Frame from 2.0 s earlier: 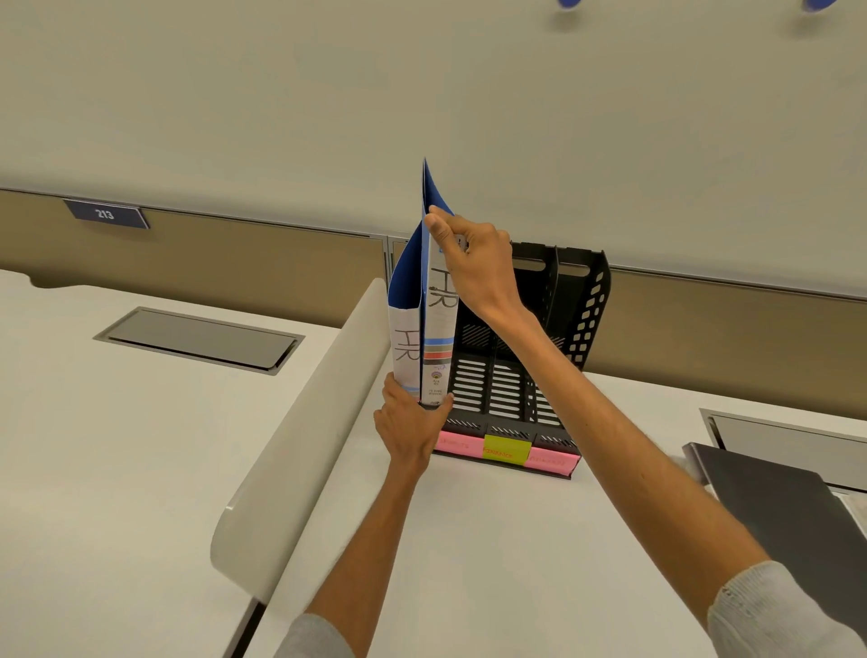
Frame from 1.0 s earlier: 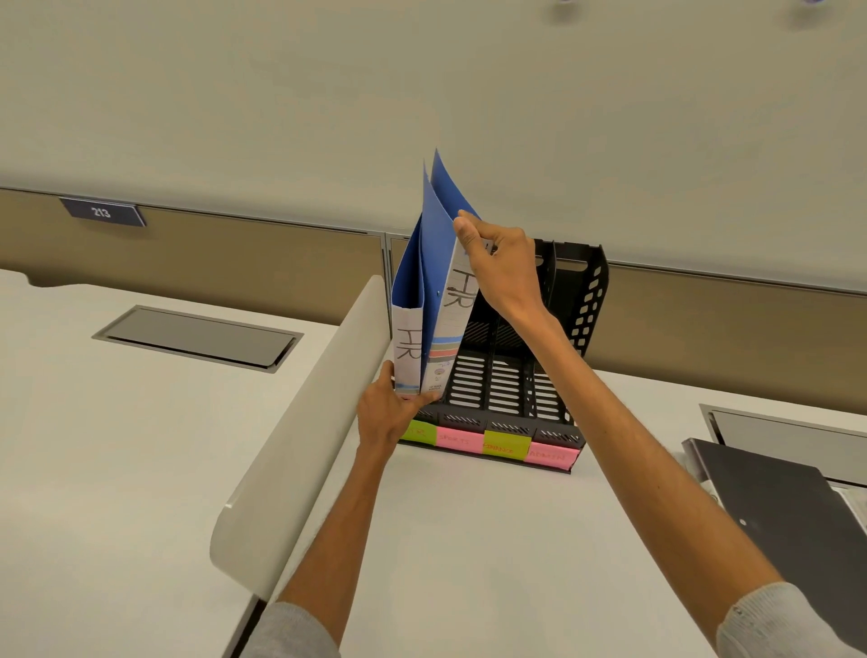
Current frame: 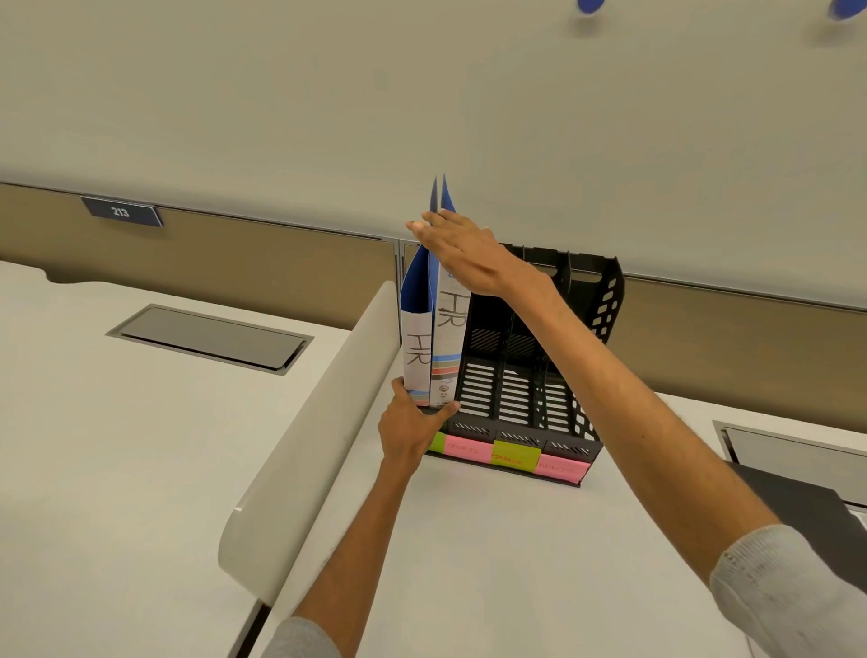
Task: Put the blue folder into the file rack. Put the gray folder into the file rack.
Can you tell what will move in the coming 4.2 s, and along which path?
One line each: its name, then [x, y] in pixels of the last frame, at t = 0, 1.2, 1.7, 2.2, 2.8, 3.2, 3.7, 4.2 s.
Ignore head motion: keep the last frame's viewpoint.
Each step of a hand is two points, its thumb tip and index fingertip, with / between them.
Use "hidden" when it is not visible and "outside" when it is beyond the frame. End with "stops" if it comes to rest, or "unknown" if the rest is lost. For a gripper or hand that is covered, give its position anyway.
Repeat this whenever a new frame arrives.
blue HR folder: [450, 309] [446, 328] [435, 328] stops
black FINANCE folder with rivets: [813, 522] [813, 522] [813, 522] [813, 522] [813, 522] [813, 522] outside [865, 657]
left hand: [458, 402]/[409, 380] [453, 423]/[406, 396] [531, 470]/[498, 432] [697, 560]/[672, 534] outside/[759, 621] outside/[754, 625] outside/[754, 635] outside/[818, 633]
right hand: [422, 229]/[420, 215] [451, 312]/[452, 283] [573, 397]/[573, 369] [770, 512]/[758, 500] [818, 614]/[811, 599] [806, 625]/[812, 597] [800, 641]/[809, 613] outside

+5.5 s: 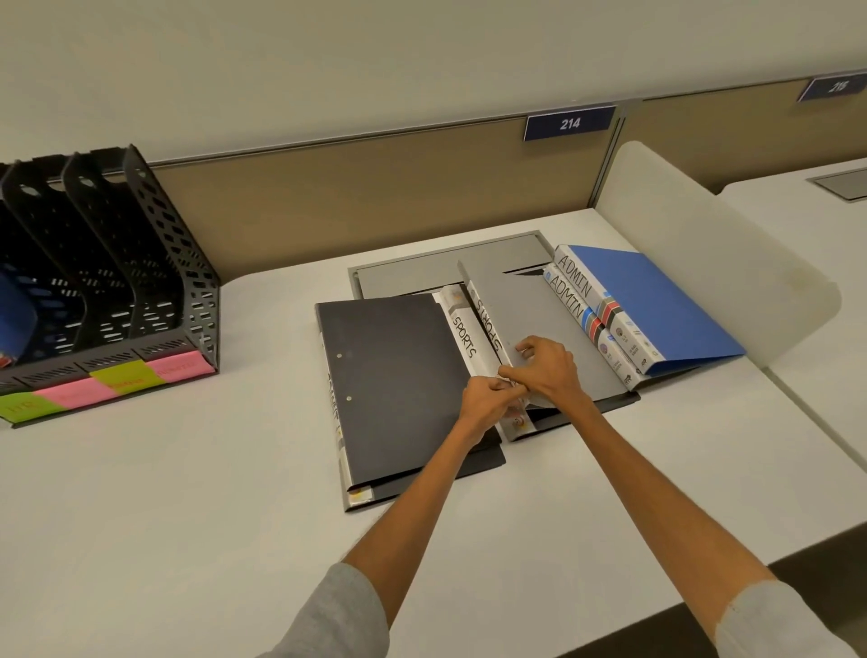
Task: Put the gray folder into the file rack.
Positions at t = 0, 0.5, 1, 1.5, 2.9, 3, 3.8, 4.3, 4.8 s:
gray SPORTS folder: [539, 326] [524, 307] [496, 332] [416, 307] outside outside outside outside outside
left hand: [524, 396]/[520, 405] [494, 377]/[482, 375] [438, 404]/[425, 397] [360, 414]/[347, 402] outside outside [30, 344]/[26, 346] [13, 354]/outside [15, 354]/outside
right hand: [500, 368]/[521, 349] [477, 305]/[511, 280] [465, 218]/[520, 196] [379, 196]/[392, 175] outside outside outside outside outside

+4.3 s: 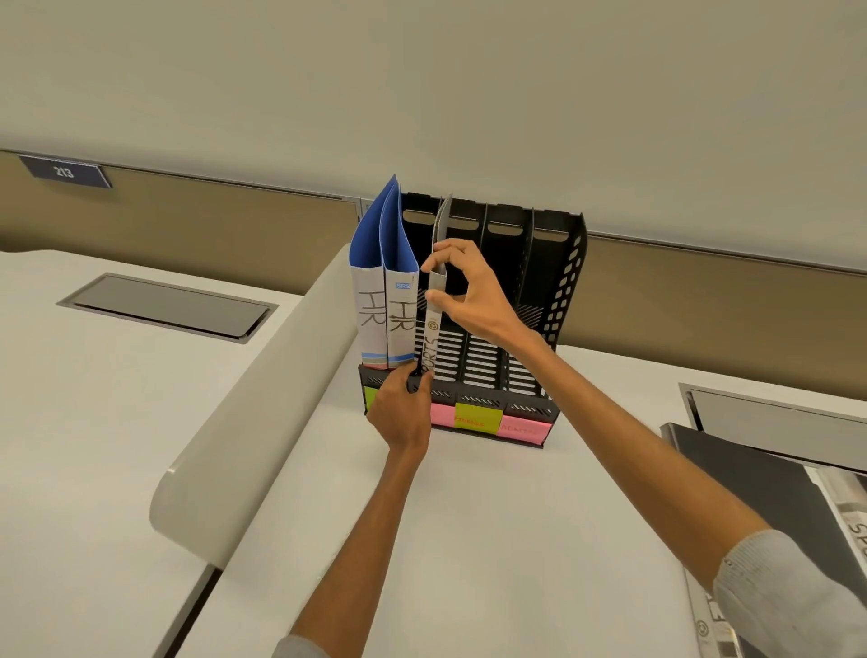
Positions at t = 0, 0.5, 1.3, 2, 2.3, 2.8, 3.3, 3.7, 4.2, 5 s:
gray SPORTS folder: [436, 296] [434, 292] [459, 310] stops
dark gray SPORTS folder: [848, 513] [848, 513] [848, 513] [848, 513] [848, 513] [848, 513] outside outside outside [817, 406]
left hand: [432, 371]/[414, 361] [433, 371]/[414, 363] [538, 422]/[500, 397] [752, 510]/[737, 503] [841, 546]/[835, 545] outside outside outside outside outside
right hand: [429, 295]/[428, 272] [430, 300]/[433, 249] [548, 367]/[569, 312] [821, 475]/[834, 442] outside outside outside outside outside outside

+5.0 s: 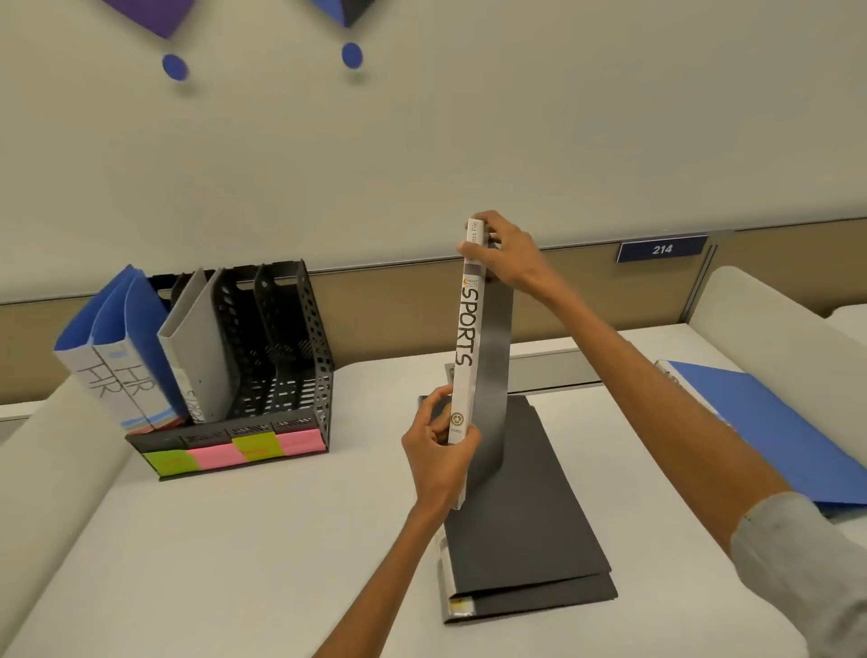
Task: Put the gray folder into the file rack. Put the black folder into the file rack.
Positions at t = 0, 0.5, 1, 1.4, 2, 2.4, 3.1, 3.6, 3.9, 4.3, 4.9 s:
dark gray SPORTS folder: [481, 350] [321, 303] [203, 303] [176, 297] [195, 315] [186, 314] [188, 314] [182, 346] stops
left hand: [477, 423]/[450, 387] [331, 400]/[295, 364] [222, 400]/[177, 371] [189, 386]/[156, 357] [202, 413]/[181, 402] [198, 404]/[186, 421] [195, 412]/[187, 423] [197, 421]/[182, 422] [197, 425]/[180, 418] [204, 436]/[175, 419] [306, 469]/[293, 454]
right hand: [460, 243]/[468, 225] [265, 199]/[267, 174] [129, 211]/[128, 179] [107, 230]/[101, 200] [130, 244]/[137, 219] [108, 245]/[112, 219] [110, 248]/[111, 222] [139, 331]/[130, 312] [146, 330]/[137, 308] [161, 332]/[161, 296] [358, 383]/[370, 364]

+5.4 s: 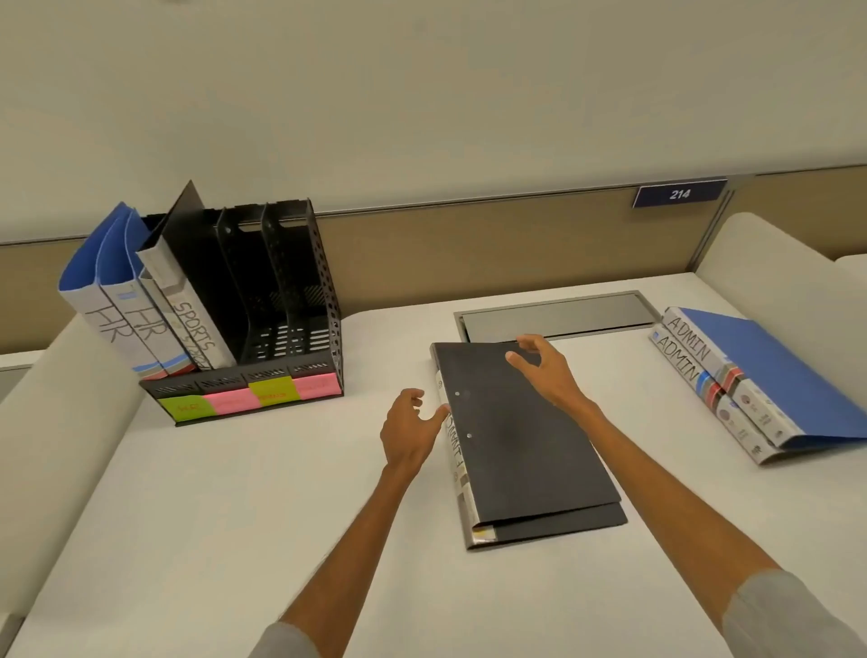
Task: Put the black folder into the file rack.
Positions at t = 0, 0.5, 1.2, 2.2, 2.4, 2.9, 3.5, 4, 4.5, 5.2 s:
black FINANCE folder with rivets: [523, 429] [523, 429] [511, 431] [468, 361] [439, 359] [390, 305] [401, 272] [449, 297] [432, 302] [259, 227]
left hand: [447, 403]/[422, 394] [497, 432]/[456, 397] [486, 447]/[458, 460] [443, 374]/[428, 347] [416, 361]/[408, 327] [435, 358]/[381, 329] [495, 373]/[439, 339] [452, 410]/[436, 373] [439, 422]/[413, 381] [272, 365]/[239, 332]
right hand: [509, 355]/[518, 341] [556, 385]/[566, 371] [520, 431]/[543, 411] [480, 319]/[446, 272] [470, 303]/[448, 270] [441, 312]/[456, 299] [434, 319]/[459, 319] [436, 302]/[461, 274] [434, 253]/[470, 180] [202, 178]/[244, 64]

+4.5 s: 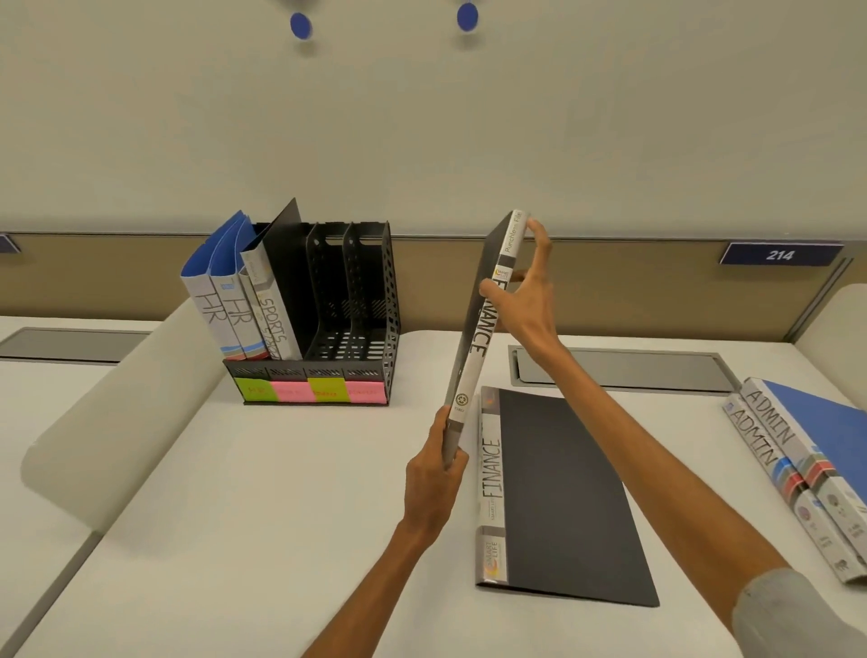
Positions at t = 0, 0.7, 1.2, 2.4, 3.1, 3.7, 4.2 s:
black FINANCE folder with rivets: [482, 332] [331, 243] [311, 241] [314, 282] stops
left hand: [467, 448]/[448, 403] [327, 365]/[306, 331] [318, 336]/[302, 308] [315, 356]/[306, 350] [317, 357]/[302, 350] [349, 417]/[343, 408] [459, 484]/[429, 468]
right hand: [486, 286]/[530, 222] [298, 201]/[345, 115] [272, 218]/[296, 147] [282, 248]/[286, 224] [278, 270]/[289, 229] [360, 364]/[378, 345] [484, 452]/[498, 435]

